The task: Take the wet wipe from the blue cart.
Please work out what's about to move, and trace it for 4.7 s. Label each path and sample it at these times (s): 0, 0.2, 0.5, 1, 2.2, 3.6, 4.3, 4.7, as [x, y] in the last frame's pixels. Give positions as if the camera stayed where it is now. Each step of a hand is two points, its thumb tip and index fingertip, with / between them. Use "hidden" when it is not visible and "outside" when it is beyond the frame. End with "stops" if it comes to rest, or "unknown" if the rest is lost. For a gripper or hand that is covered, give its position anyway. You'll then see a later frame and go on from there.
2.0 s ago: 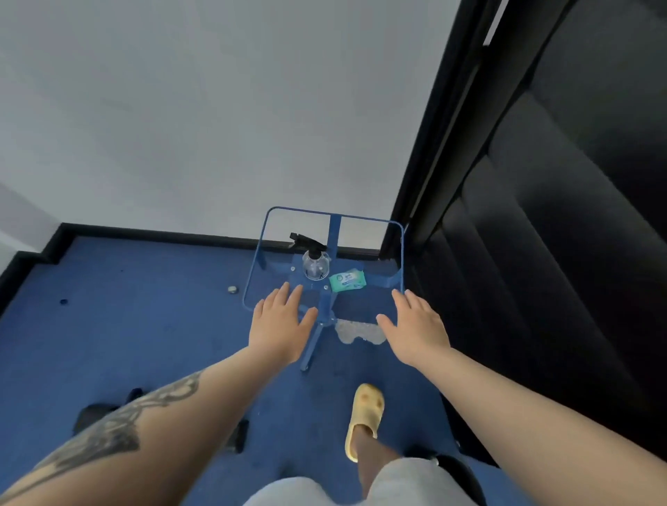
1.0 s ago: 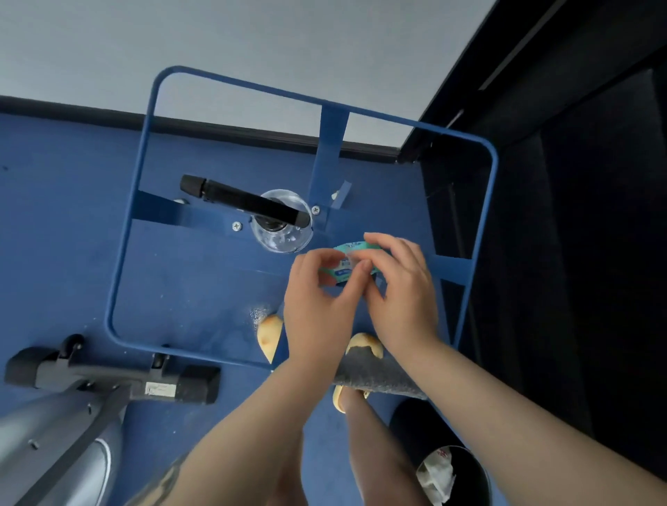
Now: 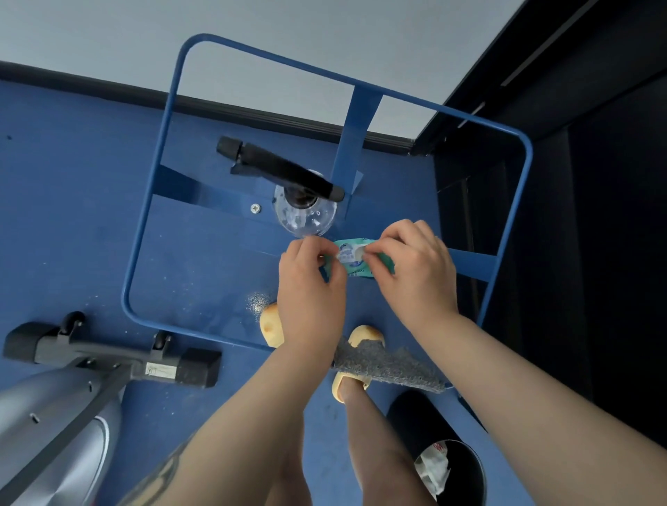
teal wet wipe packet: [355, 258] [357, 259] [351, 256] [361, 258] [370, 273] [377, 259] [368, 260] [368, 260]
white wet wipe: hidden hidden hidden [362, 253] [380, 254] [429, 258] [433, 273] [531, 313]
left hand: [333, 259]/[338, 253] [337, 259]/[351, 236] [354, 264]/[350, 237] [349, 270]/[347, 242] [384, 269]/[374, 250] [367, 261]/[367, 230] [358, 253]/[368, 244] unknown
right hand: [367, 252]/[373, 252] [366, 256]/[371, 253] [366, 256]/[374, 255] [378, 254]/[383, 256] [385, 258]/[392, 255] [459, 234]/[469, 237] [468, 249]/[482, 258] unknown

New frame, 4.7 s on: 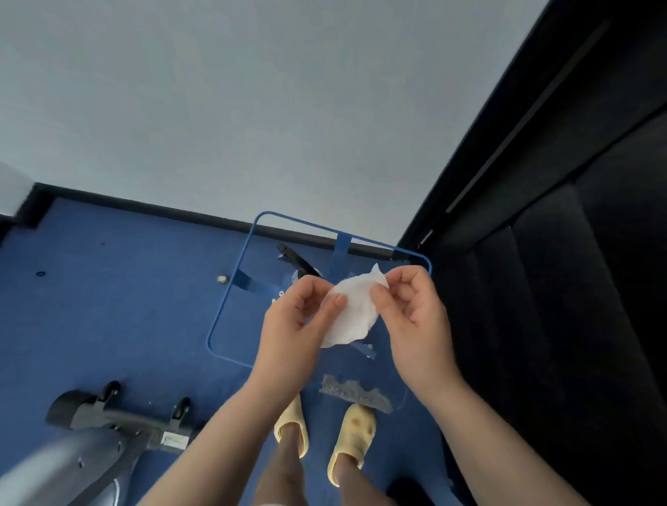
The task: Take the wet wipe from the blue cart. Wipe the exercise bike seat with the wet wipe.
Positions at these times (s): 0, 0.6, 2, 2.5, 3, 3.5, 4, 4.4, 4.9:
white wet wipe: [353, 308] [275, 409] outside hidden hidden hidden hidden hidden hidden
left hand: [345, 296]/[343, 304] [209, 393]/[211, 417] outside unknown
right hand: [375, 285]/[379, 282] [305, 351]/[303, 359] outside unknown

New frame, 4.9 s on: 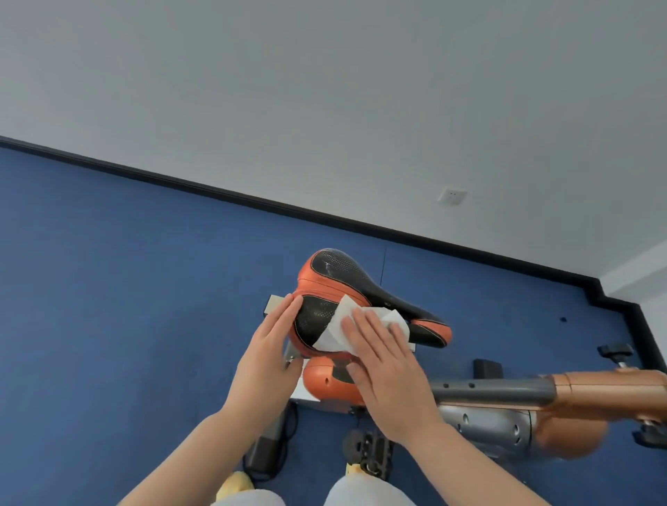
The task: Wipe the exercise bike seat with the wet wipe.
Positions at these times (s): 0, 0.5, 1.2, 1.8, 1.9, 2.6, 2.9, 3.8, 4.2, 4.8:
white wet wipe: [356, 326] [369, 328] [329, 307] [325, 324] [327, 324] [335, 317] [370, 316] [373, 282] [378, 281] [336, 245]
left hand: [298, 352]/[302, 293] [326, 351]/[307, 295] [314, 354]/[303, 296] [259, 323]/[295, 302] [259, 322]/[294, 301] [293, 310]/[312, 294] [329, 306]/[343, 288] [337, 303]/[326, 274] [328, 297]/[316, 269] [329, 302]/[318, 273]
right hand: [354, 359]/[350, 318] [370, 360]/[354, 320] [320, 336]/[317, 297] [315, 363]/[305, 320] [319, 365]/[311, 320] [309, 347]/[318, 306] [339, 338]/[356, 301] [369, 296]/[376, 271] [381, 293]/[377, 273] [346, 244]/[333, 239]

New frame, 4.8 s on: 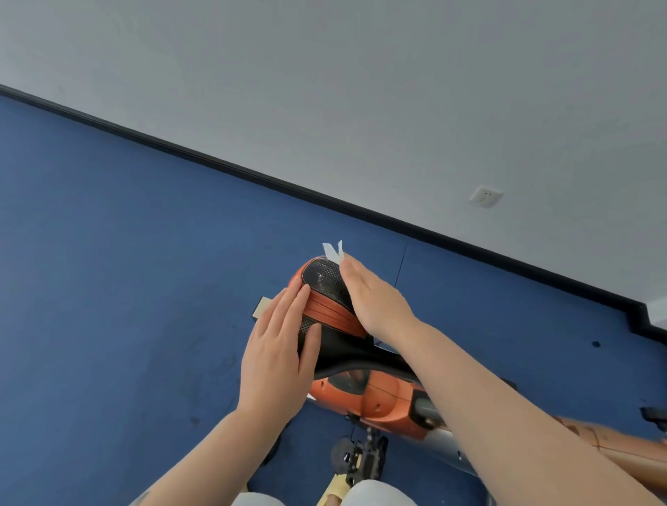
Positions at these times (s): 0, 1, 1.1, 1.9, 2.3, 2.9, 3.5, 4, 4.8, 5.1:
white wet wipe: [335, 254] [337, 287] [350, 304] [350, 301] [324, 286] [309, 256] [283, 276] [298, 255] [387, 309] [422, 331]
left hand: [315, 323]/[308, 285] [310, 325]/[300, 285] [309, 327]/[297, 283] [302, 328]/[291, 289] [295, 329]/[292, 290] [287, 336]/[282, 293] [289, 344]/[275, 304] [290, 340]/[292, 293] [296, 340]/[311, 296] [304, 331]/[326, 291]
right hand: [345, 255]/[333, 245] [348, 314]/[328, 278] [370, 330]/[348, 293] [346, 341]/[333, 292] [313, 326]/[295, 285] [327, 261]/[311, 247] [289, 253]/[299, 275] [316, 249]/[299, 245] [407, 310]/[394, 320] [458, 331]/[420, 328]

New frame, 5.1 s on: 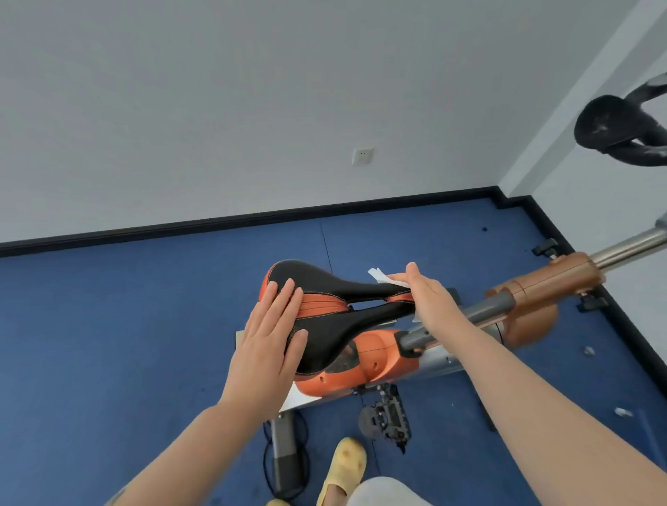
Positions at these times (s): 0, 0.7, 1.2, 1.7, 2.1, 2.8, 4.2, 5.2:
white wet wipe: [386, 278] [428, 281] [333, 354] [313, 349] [315, 352] [272, 316] [254, 227] [308, 125]
left hand: [302, 330]/[300, 288] [297, 331]/[307, 294] [280, 333]/[306, 286] [280, 332]/[308, 285] [278, 330]/[308, 285] [250, 281]/[283, 275] [229, 208]/[253, 199] [281, 107]/[295, 109]
right hand: [411, 262]/[382, 278] [415, 289]/[408, 275] [311, 359]/[339, 345] [299, 361]/[305, 341] [301, 351]/[326, 342] [242, 311]/[277, 332] [252, 241]/[255, 234] [304, 128]/[316, 124]

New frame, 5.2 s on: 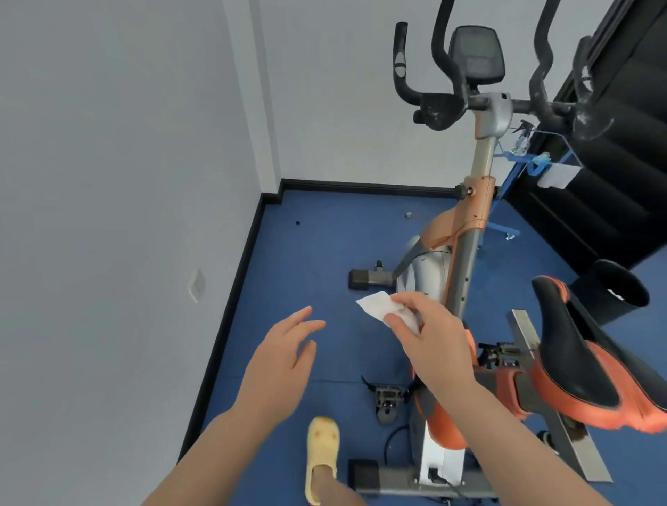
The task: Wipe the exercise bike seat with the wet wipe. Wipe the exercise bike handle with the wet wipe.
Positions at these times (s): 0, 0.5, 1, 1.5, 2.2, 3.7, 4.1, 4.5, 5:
white wet wipe: [386, 309] [391, 196] [402, 138] [451, 117] [438, 110] [428, 90] [450, 92] [448, 93] [423, 85]
left hand: [312, 340]/[328, 321] [336, 202]/[348, 191] [359, 137]/[370, 130] [405, 119]/[416, 115] [424, 90]/[434, 87] [423, 93]/[431, 96] [423, 93]/[433, 95] [423, 91]/[434, 93] [418, 98]/[428, 105]
right hand: [392, 316]/[391, 299] [393, 200]/[396, 189] [403, 142]/[408, 133] [449, 123]/[455, 111] [439, 114]/[436, 118] [436, 91]/[431, 93] [453, 93]/[452, 90] [447, 97]/[447, 94] [426, 94]/[424, 87]

